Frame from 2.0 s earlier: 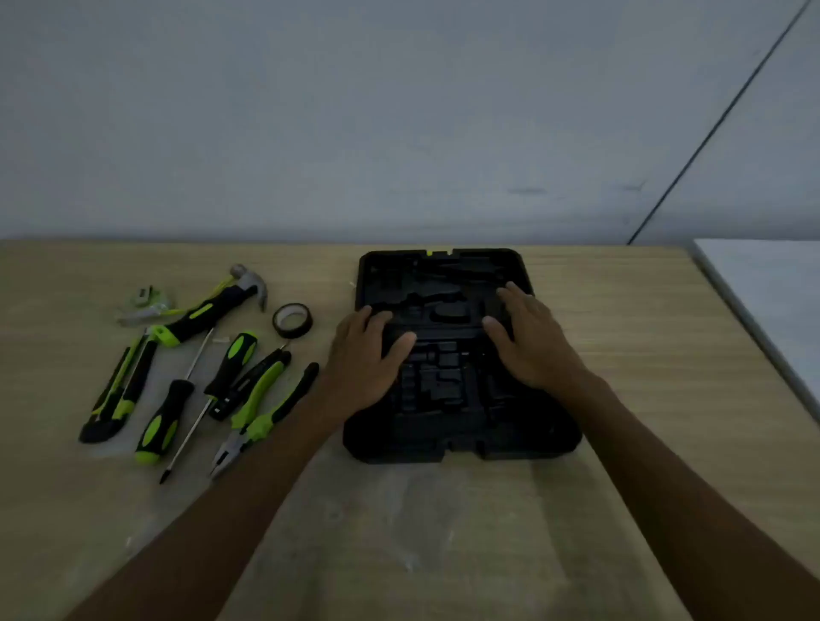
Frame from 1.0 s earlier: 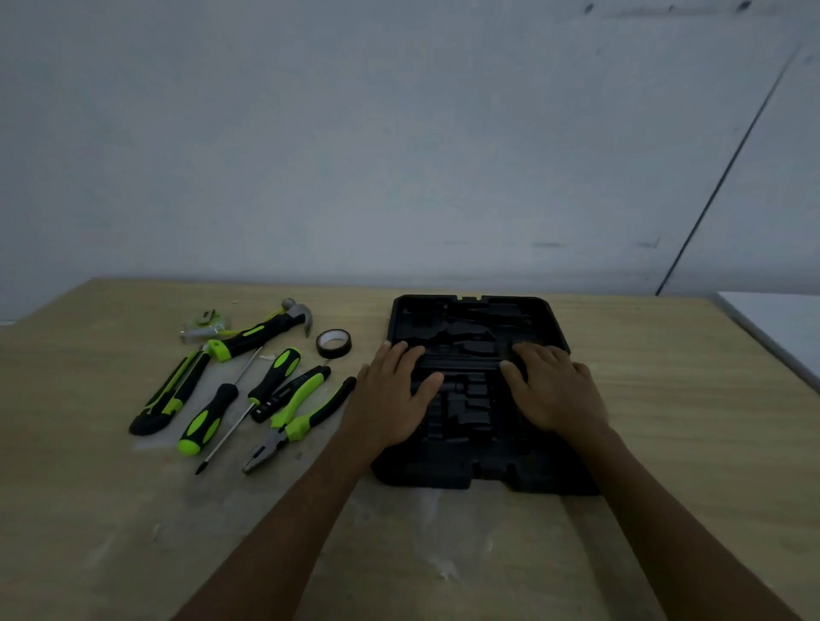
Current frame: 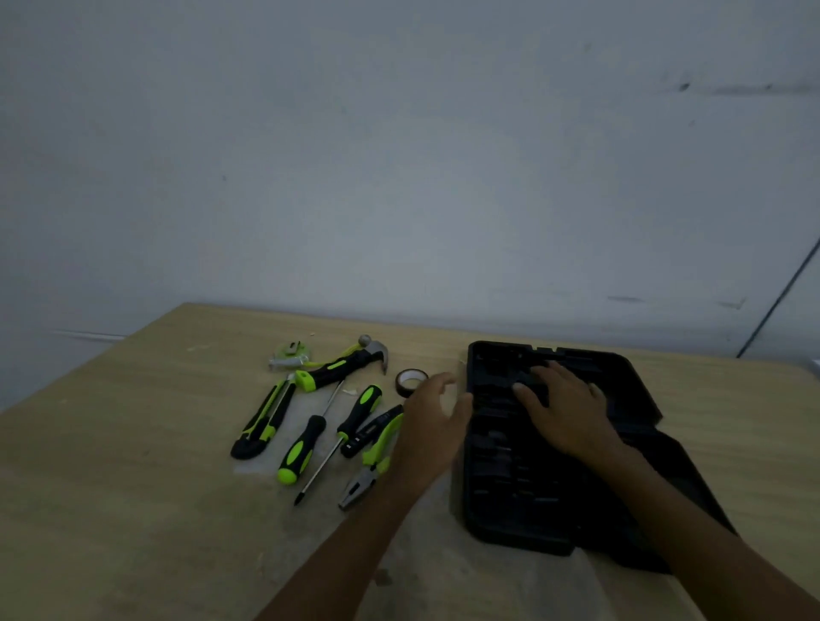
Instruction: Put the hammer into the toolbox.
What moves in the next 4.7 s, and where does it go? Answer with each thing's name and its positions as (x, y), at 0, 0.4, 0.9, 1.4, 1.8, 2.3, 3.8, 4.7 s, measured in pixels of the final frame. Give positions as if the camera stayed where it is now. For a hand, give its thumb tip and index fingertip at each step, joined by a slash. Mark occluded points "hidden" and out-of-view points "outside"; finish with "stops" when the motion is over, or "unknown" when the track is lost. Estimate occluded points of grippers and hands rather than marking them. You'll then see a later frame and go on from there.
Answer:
claw hammer with black and green handle: (343, 366) (343, 366) (346, 363) (360, 339) (457, 337) (573, 350) (578, 370) (563, 363)
left hand: (468, 391)/(456, 373) (347, 361)/(332, 343) (334, 375)/(332, 370) (336, 344)/(342, 335) (417, 319)/(430, 345) (546, 357)/(542, 337) (548, 350)/(541, 342) (539, 355)/(544, 344)
right hand: (517, 383)/(532, 365) (388, 353)/(393, 327) (360, 367)/(355, 345) (378, 335)/(372, 320) (483, 335)/(488, 320) (614, 365)/(616, 382) (613, 394)/(638, 383) (569, 365)/(576, 344)

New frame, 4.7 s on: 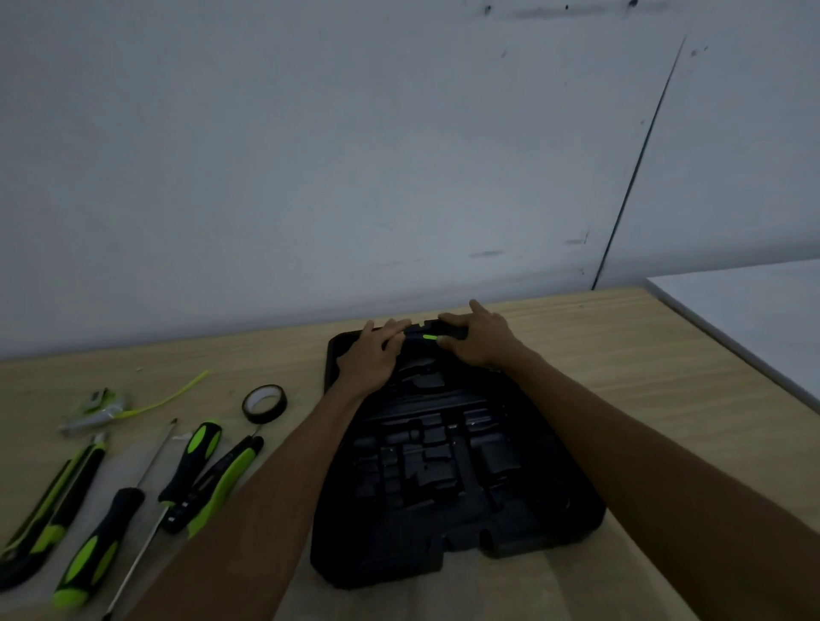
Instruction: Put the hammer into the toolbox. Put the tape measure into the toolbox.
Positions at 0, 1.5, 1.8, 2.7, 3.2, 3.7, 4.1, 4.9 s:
claw hammer with black and green handle: (428, 337) (431, 345) (434, 342) (438, 354) stops
green tape measure with strap: (99, 408) (99, 408) (99, 408) (102, 398) (121, 400) (173, 371) (225, 348) (354, 326)
left hand: (402, 334)/(408, 319) (405, 353)/(391, 368) (401, 379)/(384, 379) (95, 409)/(77, 387) (113, 413)/(81, 393) (122, 367)/(133, 386) (173, 331)/(199, 344) (341, 331)/(339, 319)
right hand: (434, 337)/(441, 312) (432, 345)/(458, 321) (431, 344)/(459, 321) (164, 384)/(177, 340) (119, 422)/(127, 378) (159, 400)/(162, 360) (212, 349)/(223, 358) (362, 325)/(366, 344)

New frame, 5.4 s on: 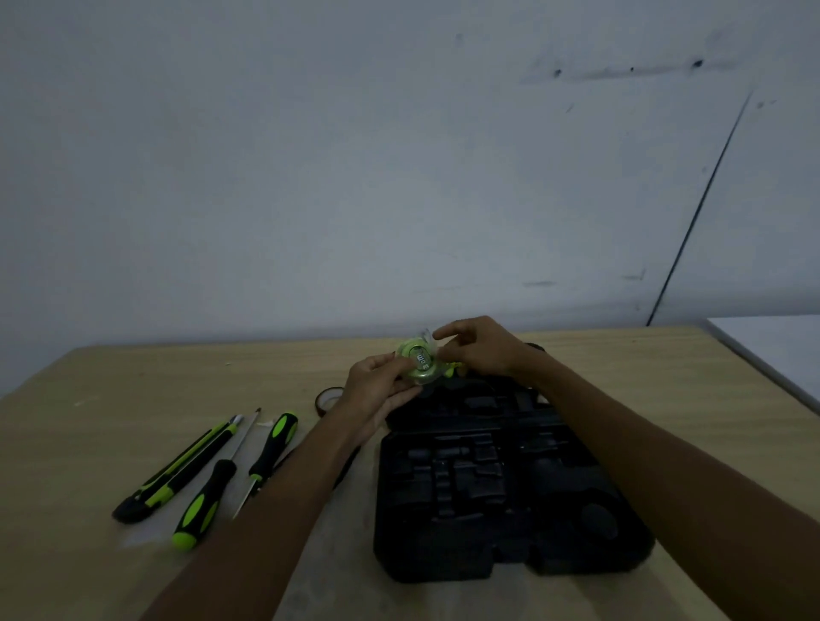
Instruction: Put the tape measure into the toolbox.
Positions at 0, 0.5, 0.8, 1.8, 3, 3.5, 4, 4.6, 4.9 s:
green tape measure with strap: (419, 359) (424, 349) (425, 342) (415, 365) (417, 368) stops
left hand: (416, 361)/(411, 360) (423, 351)/(421, 352) (413, 346)/(408, 352) (425, 377)/(414, 349) (420, 379)/(409, 354) (423, 376)/(412, 350) (419, 373)/(420, 352) (415, 371)/(417, 352) (412, 372)/(415, 348)
right hand: (439, 350)/(436, 339) (422, 376)/(414, 332) (436, 366)/(411, 323) (424, 383)/(416, 351) (427, 372)/(418, 354) (437, 363)/(422, 353) (464, 349)/(458, 352) (490, 353)/(476, 351) (490, 361)/(480, 356)

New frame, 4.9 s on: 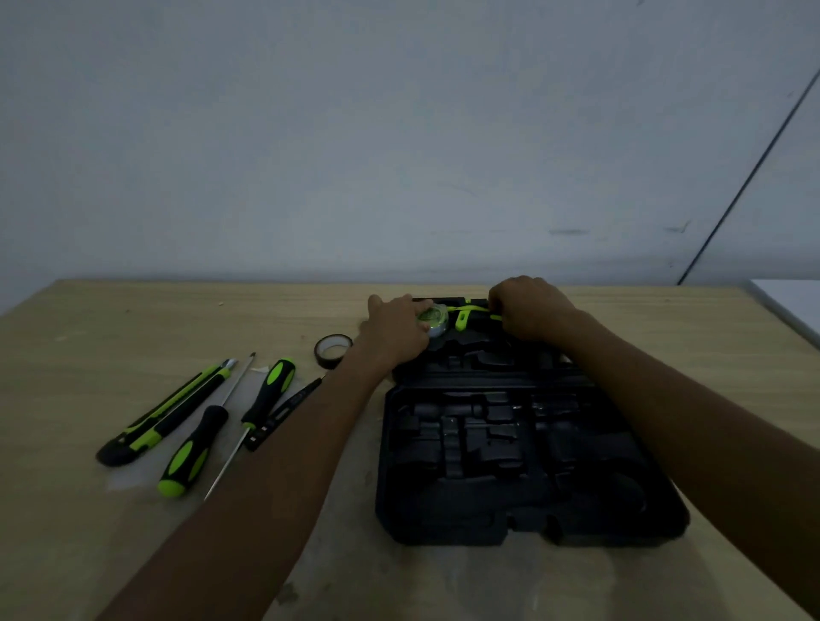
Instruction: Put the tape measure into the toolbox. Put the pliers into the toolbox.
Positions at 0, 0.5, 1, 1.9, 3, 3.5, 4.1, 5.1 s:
green and black pliers: (346, 412) (346, 412) (297, 446) (209, 508) (194, 515) (261, 442) (461, 360) (474, 360)
left hand: (422, 322)/(426, 296) (444, 349)/(423, 321) (381, 387)/(368, 353) (279, 406)/(272, 382) (292, 479)/(282, 429) (316, 399)/(306, 351) (406, 354)/(401, 319) (430, 355)/(434, 335)
right hand: (508, 314)/(498, 308) (456, 350)/(477, 317) (396, 392)/(410, 345) (304, 463)/(283, 402) (310, 469)/(299, 405) (361, 401)/(355, 330) (466, 367)/(464, 297) (479, 370)/(484, 324)

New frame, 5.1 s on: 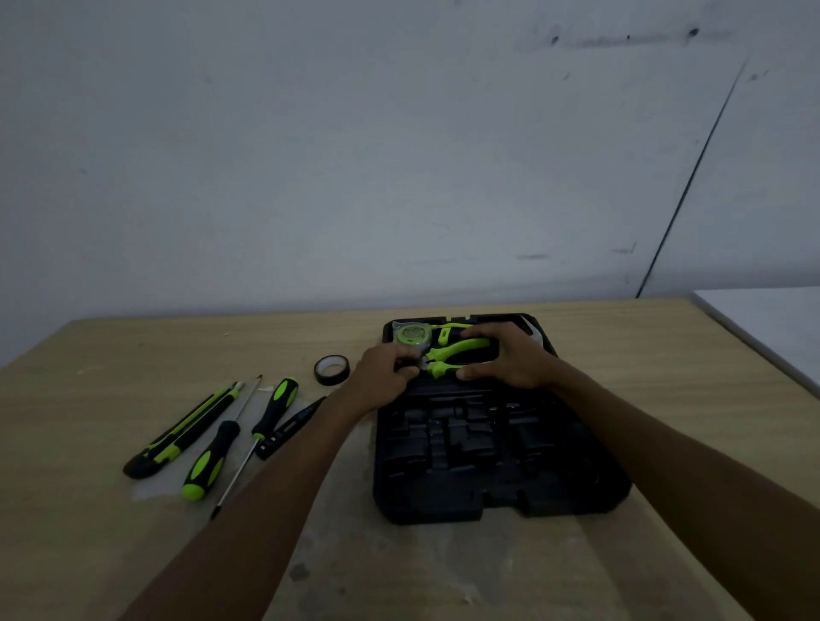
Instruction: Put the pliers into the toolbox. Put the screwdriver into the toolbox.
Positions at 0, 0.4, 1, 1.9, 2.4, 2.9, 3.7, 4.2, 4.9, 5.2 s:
left hand: (416, 368)/(419, 351) (413, 369)/(418, 364) (431, 364)/(432, 349) (446, 365)/(440, 346) (446, 374)/(441, 359) (449, 374)/(442, 358) (432, 369)/(437, 367) (334, 393)/(333, 378) (219, 420)/(244, 404) (226, 411)/(246, 398)
right hand: (458, 377)/(461, 339) (452, 375)/(458, 341) (479, 371)/(470, 346) (473, 374)/(469, 348) (479, 380)/(482, 354) (485, 374)/(494, 364) (467, 372)/(475, 361) (371, 396)/(384, 362) (253, 404)/(268, 388) (231, 409)/(270, 391)

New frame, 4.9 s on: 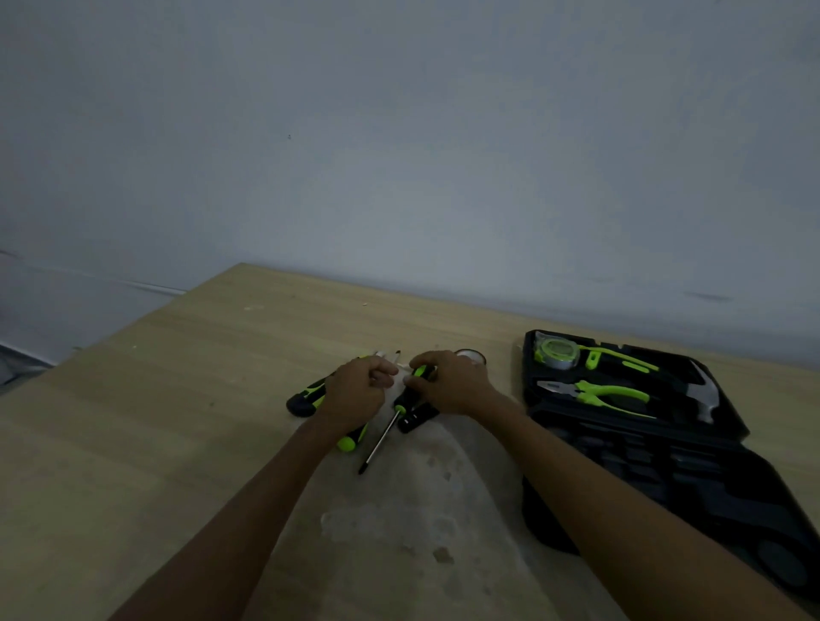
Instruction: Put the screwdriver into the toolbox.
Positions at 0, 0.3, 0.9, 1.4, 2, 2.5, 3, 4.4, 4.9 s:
green and black screwdriver: (402, 406) (404, 407) (440, 394) (569, 402) (620, 430) (617, 436) (615, 442) stops
left hand: (367, 383)/(387, 374) (375, 376)/(391, 369) (411, 367)/(425, 325) (530, 407)/(526, 389) (573, 430)/(560, 396) (570, 430)/(571, 401) (589, 445)/(588, 418) (589, 435)/(584, 412) (595, 435)/(582, 410)
right hand: (400, 377)/(410, 365) (381, 377)/(413, 368) (410, 364)/(413, 354) (553, 396)/(555, 390) (662, 447)/(653, 436) (658, 443)/(651, 445) (656, 448)/(640, 439) (669, 452)/(655, 449) (668, 461)/(656, 457)

